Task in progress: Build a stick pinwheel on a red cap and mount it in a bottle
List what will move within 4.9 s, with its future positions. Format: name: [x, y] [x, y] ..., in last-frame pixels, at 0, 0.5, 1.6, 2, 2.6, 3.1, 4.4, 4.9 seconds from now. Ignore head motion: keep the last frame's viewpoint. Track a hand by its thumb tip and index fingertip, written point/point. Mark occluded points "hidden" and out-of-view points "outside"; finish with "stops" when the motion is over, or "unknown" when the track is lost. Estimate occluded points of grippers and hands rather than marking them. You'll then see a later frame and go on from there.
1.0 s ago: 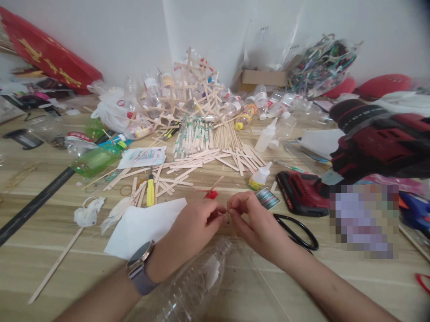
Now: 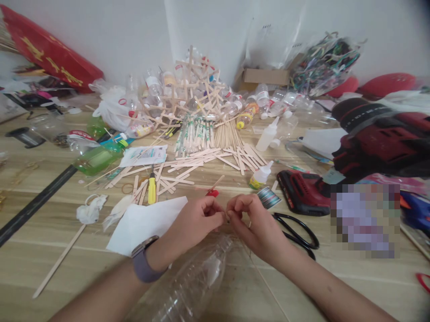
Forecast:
stick pinwheel with red cap and skewer: [213, 193] [212, 193] [224, 186] [238, 195] [236, 195] [236, 194] [237, 192] [226, 191]
thin string: [226, 215] [226, 212] hidden hidden hidden hidden [229, 215] [235, 221]
left hand: [223, 216]/[221, 221] [229, 209]/[222, 221] [227, 204]/[226, 211] [225, 211]/[224, 219] [224, 217]/[223, 225] [218, 219]/[222, 222] [223, 218]/[224, 224] [231, 228]/[224, 244]
right hand: [232, 211]/[236, 213] [231, 212]/[239, 213] [225, 213]/[219, 206] [230, 209]/[228, 219] [230, 217]/[230, 227] [231, 216]/[231, 225] [235, 207]/[232, 215] [236, 206]/[232, 214]

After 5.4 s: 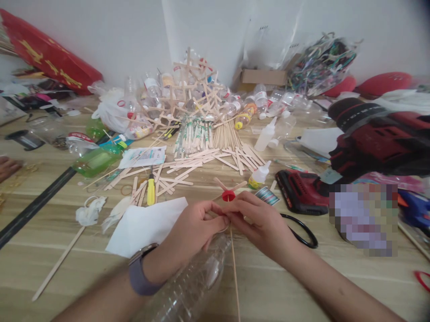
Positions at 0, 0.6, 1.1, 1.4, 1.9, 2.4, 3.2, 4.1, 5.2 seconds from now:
stick pinwheel with red cap and skewer: [228, 196] [227, 195] [225, 192] [220, 192] [216, 192] stops
left hand: [230, 217]/[228, 221] [230, 211]/[225, 218] [232, 211]/[221, 219] [233, 212]/[223, 219] [228, 214]/[222, 219] [232, 213]/[225, 222] [221, 216]/[224, 224] [219, 217]/[220, 225] [216, 214]/[218, 219]
right hand: [229, 211]/[219, 213] [231, 214]/[229, 219] [232, 217]/[228, 226] [234, 214]/[231, 223] [237, 210]/[231, 220] [232, 216]/[230, 223] [231, 220]/[232, 227] [230, 217]/[229, 226] [231, 213]/[226, 218]

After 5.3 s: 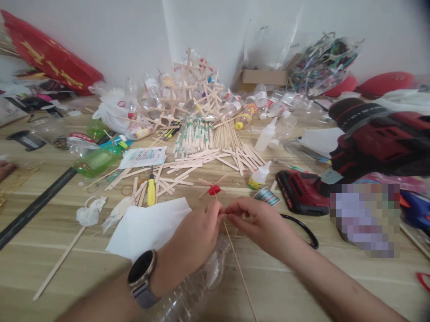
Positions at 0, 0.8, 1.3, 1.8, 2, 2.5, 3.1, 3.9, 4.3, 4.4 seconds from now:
left hand: [216, 215]/[219, 219] [217, 215]/[218, 219] [219, 215]/[219, 218] [212, 218]/[217, 229] [209, 218]/[214, 226] [218, 219]/[223, 224] [218, 218]/[225, 226] [228, 218]/[222, 221] [225, 215]/[223, 220] [224, 215]/[223, 221]
right hand: [231, 215]/[224, 218] [228, 210]/[231, 226] [226, 216]/[227, 227] [234, 211]/[235, 221] [235, 214]/[233, 222] [231, 219]/[233, 225] [232, 221]/[231, 224] [233, 218]/[233, 224] [231, 215]/[231, 220] [231, 215]/[232, 220]

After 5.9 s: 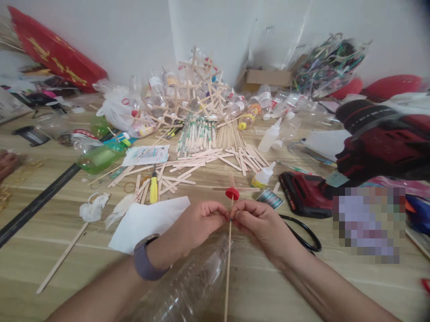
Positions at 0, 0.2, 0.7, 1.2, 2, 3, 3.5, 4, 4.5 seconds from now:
stick pinwheel with red cap and skewer: [232, 194] [231, 194] [224, 188] [223, 187] [219, 185] [221, 184] [218, 185] [222, 191] [215, 191]
left hand: [226, 219]/[233, 225] [227, 220]/[235, 227] [233, 214]/[225, 216] [231, 217]/[225, 222] [230, 210]/[213, 216] [229, 211]/[221, 220] [230, 211]/[225, 221] [235, 219]/[225, 232] [234, 213]/[230, 223]
right hand: [232, 213]/[232, 219] [231, 214]/[231, 219] [230, 209]/[230, 212] [228, 213]/[230, 216] [231, 216]/[230, 215] [220, 224]/[218, 229] [233, 228]/[233, 229] [232, 220]/[233, 228] [234, 213]/[232, 223]

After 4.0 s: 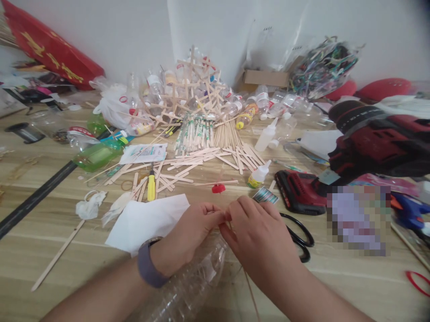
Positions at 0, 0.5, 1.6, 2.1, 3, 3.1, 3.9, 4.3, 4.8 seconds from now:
stick pinwheel with red cap and skewer: [218, 189] [212, 188] [207, 185] [202, 188] [170, 166] [169, 167] [202, 186] [208, 190] [208, 188]
thin string: hidden hidden [228, 211] [227, 213] [224, 196] [224, 196] [239, 208] [234, 212] [233, 214]
left hand: [232, 215]/[221, 228] [231, 210]/[226, 219] [230, 208]/[225, 216] [232, 211]/[225, 218] [195, 177]/[192, 185] [193, 176]/[190, 184] [225, 202]/[218, 208] [237, 213]/[228, 219] [235, 213]/[226, 221]
right hand: [228, 216]/[229, 224] [230, 210]/[228, 219] [230, 205]/[232, 219] [225, 208]/[230, 221] [260, 212]/[253, 219] [261, 211]/[254, 218] [261, 203]/[255, 209] [244, 213]/[233, 217] [244, 210]/[235, 217]

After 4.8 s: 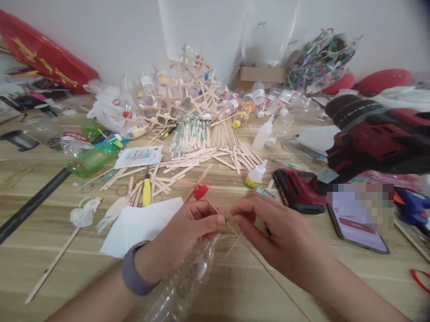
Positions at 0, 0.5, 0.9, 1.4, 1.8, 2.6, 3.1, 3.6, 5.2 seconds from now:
thin string: [227, 218] [227, 221] [226, 221] [225, 217] [225, 219] [226, 218] [226, 220] [226, 220] [277, 218]
right hand: [238, 215]/[229, 222] [237, 218]/[230, 228] [236, 221]/[230, 231] [236, 217]/[229, 225] [236, 218]/[227, 223] [235, 217]/[229, 226] [232, 220]/[228, 228] [225, 216]/[230, 225] [345, 206]/[343, 213]

